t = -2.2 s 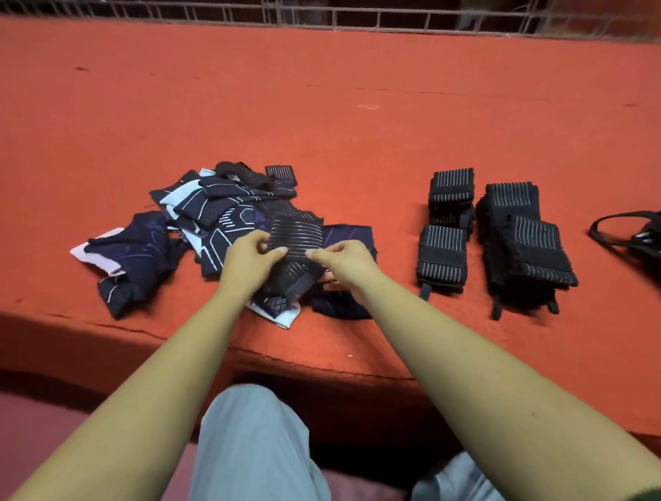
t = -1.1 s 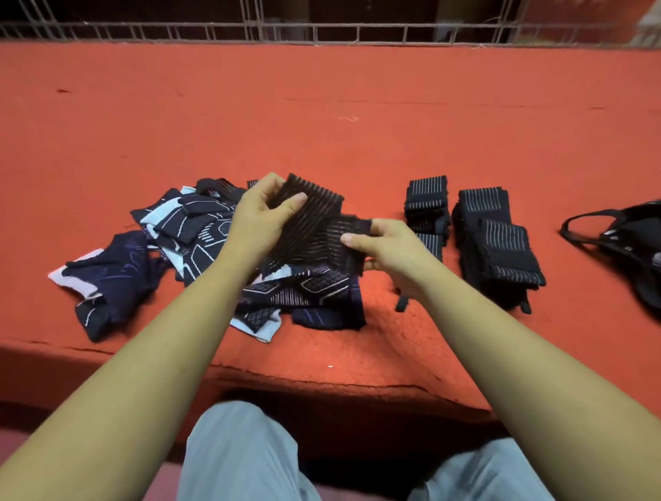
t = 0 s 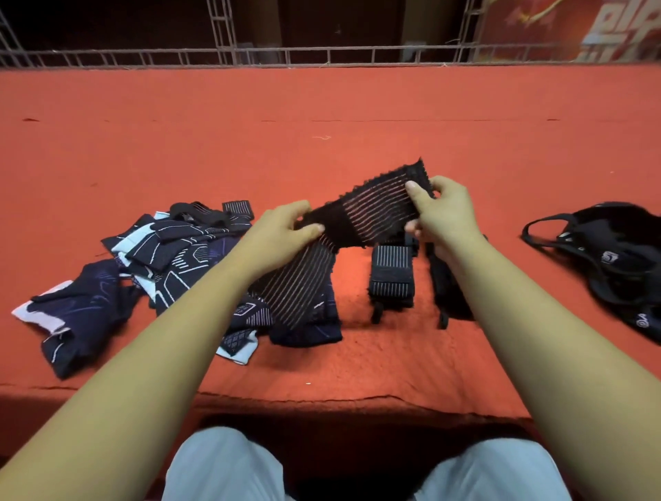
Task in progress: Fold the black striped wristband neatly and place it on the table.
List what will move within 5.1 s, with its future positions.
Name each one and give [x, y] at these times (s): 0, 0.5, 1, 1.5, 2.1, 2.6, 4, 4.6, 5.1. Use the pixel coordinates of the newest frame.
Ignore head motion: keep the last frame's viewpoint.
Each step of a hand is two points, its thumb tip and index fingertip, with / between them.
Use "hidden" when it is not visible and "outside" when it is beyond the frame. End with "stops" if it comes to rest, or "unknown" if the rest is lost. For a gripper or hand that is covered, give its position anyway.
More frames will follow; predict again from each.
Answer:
black striped wristband: [341, 222] [358, 290] [337, 330] [329, 328] [349, 320] [348, 306] [350, 328] [382, 293] [405, 258]
left hand: [321, 227]/[311, 231] [356, 311]/[363, 296] [326, 305]/[342, 306] [318, 299]/[341, 305] [354, 317]/[366, 312] [334, 276]/[363, 283] [339, 290]/[340, 291] [362, 269]/[364, 270] [381, 245]/[378, 246]
right hand: [411, 184]/[417, 197] [380, 214]/[382, 210] [355, 305]/[348, 296] [345, 331]/[337, 325] [370, 269]/[376, 276] [366, 258]/[367, 253] [362, 336]/[369, 346] [379, 308]/[379, 305] [401, 278]/[403, 281]

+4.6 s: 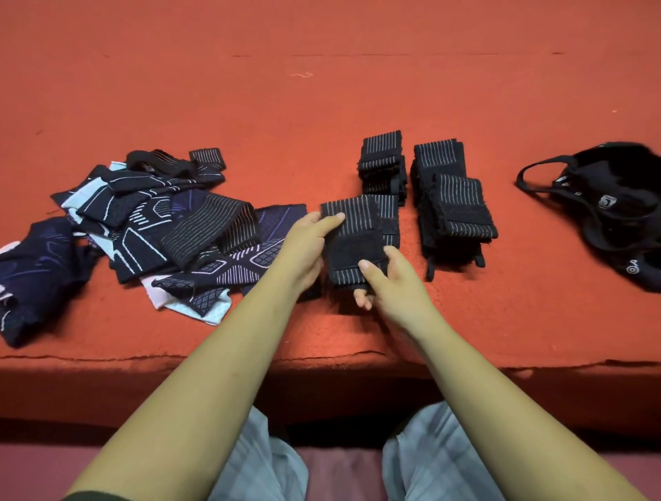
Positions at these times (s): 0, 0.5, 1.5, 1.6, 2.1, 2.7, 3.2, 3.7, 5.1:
black striped wristband: [352, 242] [384, 203] [339, 222] stops
black striped wristband: [211, 227] [211, 227] [218, 224] [217, 227] [215, 204] [250, 191] [271, 238] [289, 221] [301, 235]
navy sleeve with purple pattern: [188, 202] [188, 202] [188, 202] [188, 202] [187, 219] [186, 245] [193, 271] [232, 270] [210, 260]
left hand: [342, 220]/[344, 221] [364, 194]/[361, 195] [215, 243]/[189, 221] [216, 253]/[186, 229] [215, 211]/[202, 187] [198, 208]/[201, 204] [252, 211]/[259, 211] [244, 237]/[252, 232] [290, 224]/[282, 233]
right hand: [361, 262]/[360, 258] [386, 229]/[388, 232] [266, 261]/[284, 235] [265, 255]/[290, 237] [233, 222]/[246, 180] [294, 174]/[285, 183] [259, 223]/[263, 217] [297, 195]/[292, 201] [339, 164]/[339, 161]

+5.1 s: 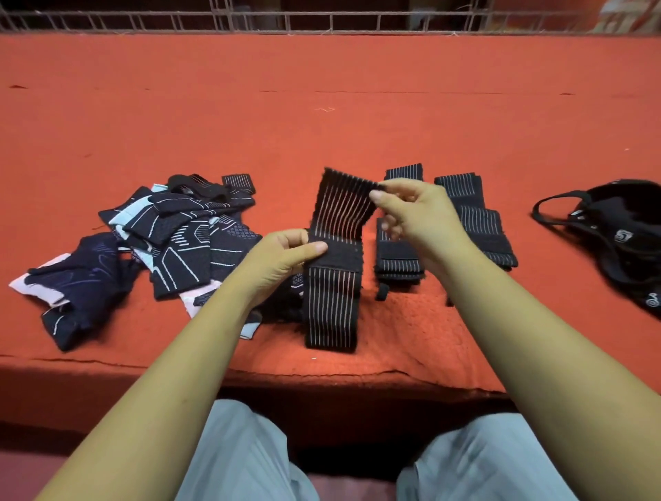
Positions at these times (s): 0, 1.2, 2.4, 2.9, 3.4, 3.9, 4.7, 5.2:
black striped wristband: [336, 256] [340, 275] [355, 294] [360, 318] [355, 329] [356, 328] [365, 307] [346, 317]
left hand: [326, 246]/[318, 254] [345, 249]/[348, 249] [361, 311]/[373, 300] [353, 306]/[367, 294] [331, 292]/[356, 290] [332, 285]/[359, 290] [365, 312]/[375, 308] [321, 291]/[349, 291]
right hand: [373, 194]/[373, 192] [372, 226]/[385, 224] [376, 224]/[373, 223] [372, 249]/[367, 243] [357, 297]/[353, 290] [363, 312]/[358, 308] [378, 242]/[379, 236] [362, 317]/[362, 303]

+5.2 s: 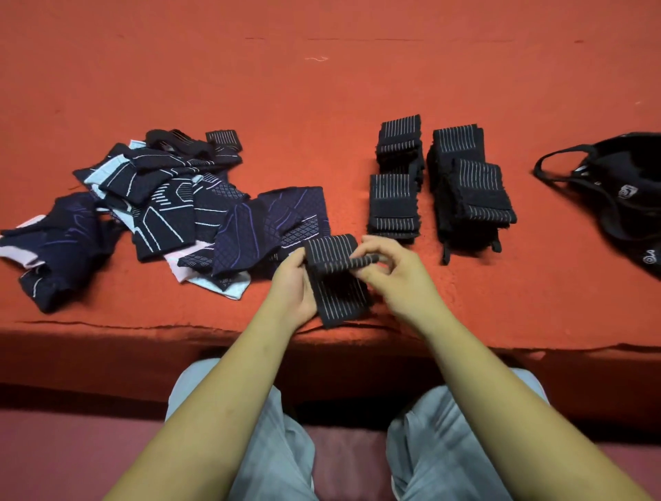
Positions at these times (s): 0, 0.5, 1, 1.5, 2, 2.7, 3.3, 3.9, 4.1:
black striped wristband: [337, 277] [338, 273] [370, 202] [396, 200] stops
navy sleeve with purple pattern: [246, 237] [246, 237] [246, 237] [246, 237] [246, 237] [237, 247] [237, 253] [244, 257] [244, 257]
left hand: [312, 251]/[340, 250] [321, 235]/[339, 247] [362, 180]/[367, 174] [381, 192]/[372, 180] [317, 175]/[319, 168] [232, 238]/[232, 227] [179, 199]/[156, 178] stops
right hand: [354, 276]/[353, 261] [353, 308]/[347, 292] [393, 224]/[410, 217] [407, 213]/[415, 209] [371, 221]/[369, 210] [262, 211]/[268, 199] [225, 222]/[233, 224] [225, 149]/[225, 144] [227, 150]/[228, 150]

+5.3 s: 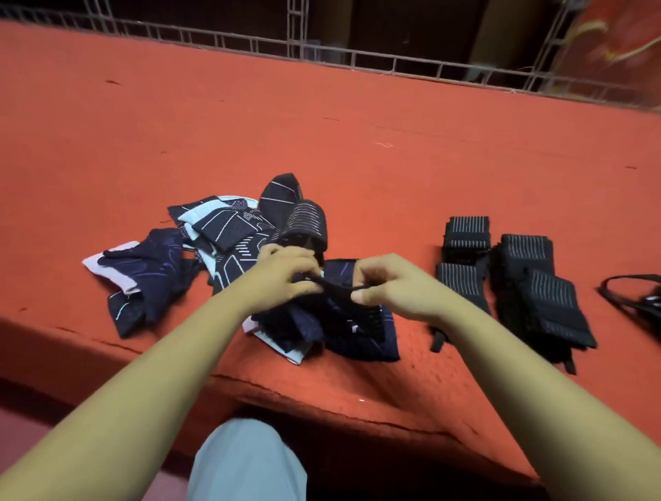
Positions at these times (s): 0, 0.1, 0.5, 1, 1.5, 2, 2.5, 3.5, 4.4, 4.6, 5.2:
black striped wristband: [328, 284] [336, 299] [345, 307] [341, 331] [366, 311] [406, 345] [420, 356] [494, 394] [450, 386] [458, 394] [439, 368]
black white-lined sleeve with strap: [281, 201] [294, 204] [324, 229] [331, 249] [341, 256] stops
left hand: [324, 288]/[319, 284] [314, 287]/[313, 286] [344, 281]/[348, 286] [332, 302]/[342, 281] [322, 301]/[323, 263] [326, 299]/[328, 280] [373, 312]/[384, 289] [403, 304]/[403, 308] [454, 305]/[453, 302] [467, 310]/[470, 294] [434, 349]/[440, 351]
right hand: [350, 298]/[365, 294] [357, 303]/[372, 302] [324, 306]/[336, 292] [329, 322]/[345, 323] [379, 317]/[375, 317] [423, 340]/[429, 341] [442, 357]/[431, 341] [522, 376]/[500, 349] [486, 328]/[489, 327] [499, 294]/[513, 314] [503, 307]/[504, 304]

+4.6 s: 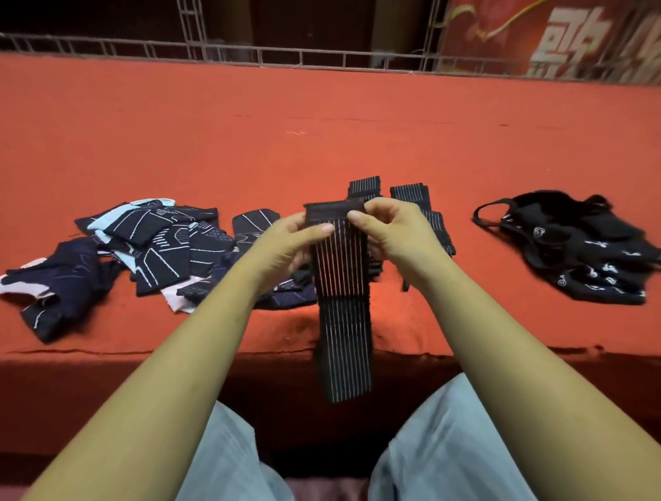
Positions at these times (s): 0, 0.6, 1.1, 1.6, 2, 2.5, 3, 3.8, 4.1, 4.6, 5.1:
black striped wristband: [342, 297] [341, 293] [337, 320] [332, 317] [331, 317] [331, 318] [340, 313] [342, 310] [342, 306] [348, 298] [338, 304]
left hand: [334, 232]/[339, 222] [339, 282]/[345, 283] [327, 283]/[337, 279] [322, 286]/[334, 273] [320, 283]/[329, 270] [324, 287]/[333, 275] [332, 284]/[341, 274] [332, 287]/[335, 267] [330, 285]/[332, 265] [335, 286]/[343, 280] [323, 277]/[333, 271]
right hand: [352, 214]/[360, 225] [370, 230]/[370, 227] [361, 285]/[358, 277] [352, 291]/[349, 282] [344, 305]/[338, 300] [348, 304]/[338, 293] [349, 299]/[359, 280] [359, 289]/[353, 277] [358, 289]/[353, 276] [373, 278]/[371, 266] [348, 305]/[360, 291]

